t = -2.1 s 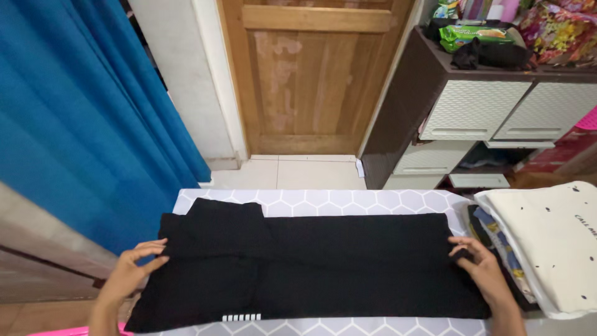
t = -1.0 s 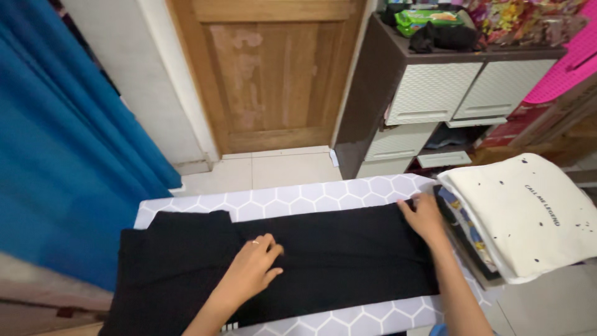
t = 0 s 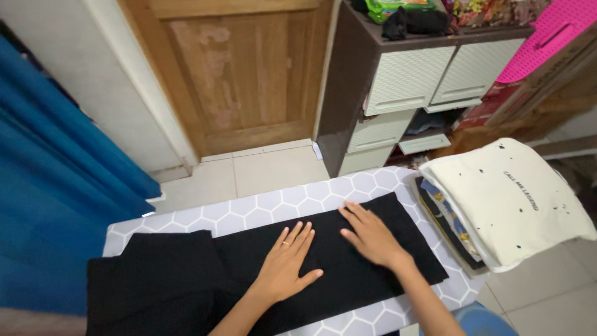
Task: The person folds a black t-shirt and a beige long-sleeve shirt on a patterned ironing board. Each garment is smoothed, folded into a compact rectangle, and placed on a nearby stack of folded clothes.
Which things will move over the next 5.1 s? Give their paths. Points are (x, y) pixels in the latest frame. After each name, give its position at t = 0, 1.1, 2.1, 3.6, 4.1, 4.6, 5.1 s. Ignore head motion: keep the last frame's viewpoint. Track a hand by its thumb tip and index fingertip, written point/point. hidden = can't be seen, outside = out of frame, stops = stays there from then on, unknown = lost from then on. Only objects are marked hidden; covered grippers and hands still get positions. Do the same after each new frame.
black t-shirt: (266, 273) (266, 273) (266, 273) (275, 276) (271, 276) (276, 267) (276, 261)
left hand: (321, 273)/(309, 232) (322, 277)/(309, 231) (316, 280)/(314, 278) (126, 257)/(113, 269) (112, 304)/(95, 284) (103, 258)/(101, 263) (112, 238)/(104, 243)
right hand: (343, 234)/(343, 209) (388, 196)/(393, 201) (411, 237)/(422, 236) (200, 247)/(208, 231) (214, 271)/(218, 250) (342, 189)/(356, 189) (378, 182)/(390, 189)

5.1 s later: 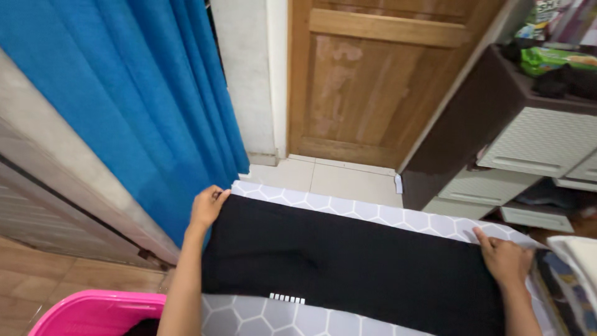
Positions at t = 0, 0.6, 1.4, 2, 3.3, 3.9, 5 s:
black t-shirt: (350, 264) (343, 264) (343, 264) (342, 261) (335, 259) (335, 256) (325, 257)
left hand: (228, 190)/(220, 191) (294, 258)/(299, 223) (383, 273)/(364, 228) outside/(474, 297) (417, 289)/(412, 239) (431, 252)/(414, 249) (413, 249)/(407, 258)
right hand: (477, 230)/(486, 243) (461, 238)/(480, 225) (481, 260)/(495, 243) (492, 301)/(516, 299) (437, 249)/(443, 230) (439, 301)/(451, 270) (396, 327)/(403, 334)

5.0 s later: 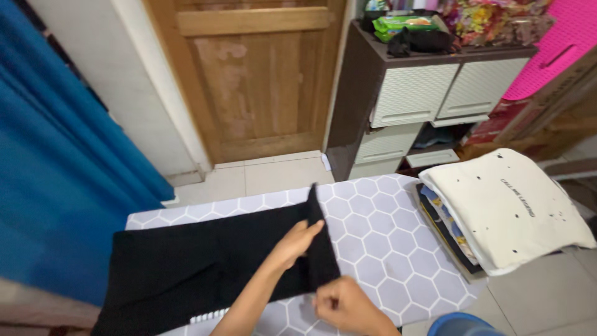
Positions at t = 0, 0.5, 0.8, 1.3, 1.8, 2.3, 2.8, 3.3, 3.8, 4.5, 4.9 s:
black t-shirt: (229, 261) (261, 244) (240, 255) (234, 255) (234, 255) (234, 255) (242, 254) (265, 226) (270, 260) (273, 251) (320, 236)
left hand: (321, 222)/(322, 231) (279, 204)/(299, 206) (192, 242)/(216, 242) (195, 250)/(179, 224) (245, 240)/(219, 216) (210, 276)/(189, 250) (223, 294)/(211, 273) (211, 216)/(250, 203) (215, 220)/(236, 218) (246, 256)/(239, 242) (285, 231)/(289, 207)
right hand: (313, 299)/(321, 303) (263, 282)/(265, 257) (261, 335)/(256, 298) (263, 230)/(258, 215) (260, 234)/(266, 208) (277, 254)/(281, 219) (289, 239)/(299, 218) (291, 243)/(266, 235) (314, 276)/(298, 257) (300, 226)/(299, 224) (355, 224)/(346, 206)

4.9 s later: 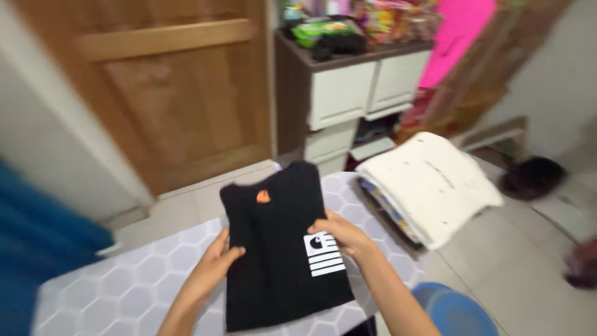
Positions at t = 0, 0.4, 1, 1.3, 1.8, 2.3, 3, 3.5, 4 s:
black t-shirt: (280, 247) (427, 183) (446, 181) (445, 179) (444, 185) (434, 182) stops
left hand: (243, 250)/(245, 224) (388, 159)/(395, 150) (394, 162)/(388, 153) (389, 166)/(383, 158) (382, 168)/(380, 166) (443, 209)/(428, 173) (374, 219)/(365, 188) (155, 327)/(119, 314) outside
right hand: (311, 229)/(302, 213) (464, 189)/(463, 180) (469, 197)/(477, 193) (481, 188)/(497, 172) (478, 203)/(518, 190) (429, 157)/(447, 138) (404, 157)/(419, 141) (244, 273)/(232, 242) outside

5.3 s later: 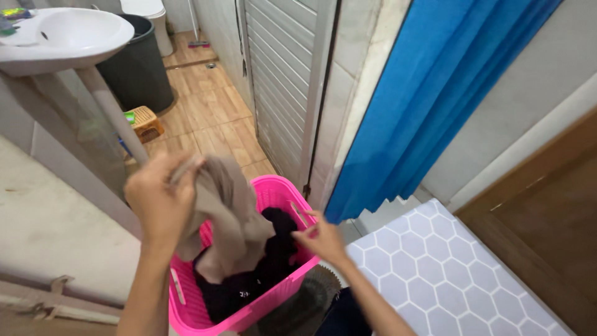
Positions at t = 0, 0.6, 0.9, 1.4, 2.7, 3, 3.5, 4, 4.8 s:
beige long-sleeve shirt: (222, 219) (310, 192) (578, 232) outside outside outside (434, 303) (453, 298) (463, 284)
left hand: (200, 160)/(193, 155) (214, 102)/(205, 92) (372, 66)/(375, 57) (573, 180)/(568, 175) (464, 262)/(489, 240) outside (355, 242)/(367, 248) (354, 265)/(371, 246) (339, 194)/(346, 191)
right hand: (297, 236)/(307, 212) (451, 176)/(434, 178) outside unknown

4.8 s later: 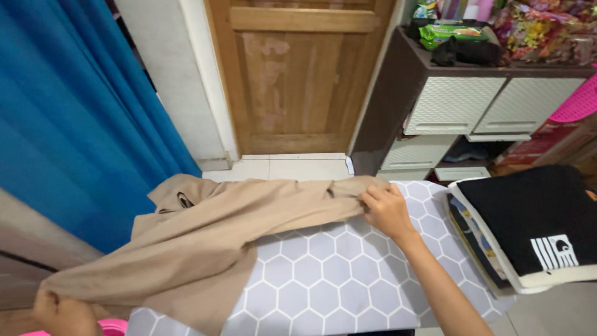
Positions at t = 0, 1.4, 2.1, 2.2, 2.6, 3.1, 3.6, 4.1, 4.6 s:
beige long-sleeve shirt: (210, 238) (256, 230) (242, 229) (242, 230) (237, 226) (310, 151) (308, 128) (294, 179) (294, 218)
left hand: (70, 289)/(73, 280) (180, 276)/(186, 263) (173, 271)/(181, 261) (171, 274)/(176, 261) (191, 281)/(183, 257) (118, 139)/(116, 132) (169, 67)/(209, 83) (139, 215)/(152, 187) (186, 262)/(184, 239)
right hand: (364, 206)/(362, 199) (376, 224)/(378, 224) (360, 195)/(348, 201) (352, 204)/(342, 210) (369, 173)/(366, 177) (492, 126)/(500, 122) (462, 82)/(459, 87) (441, 222)/(445, 213) (426, 247)/(418, 243)

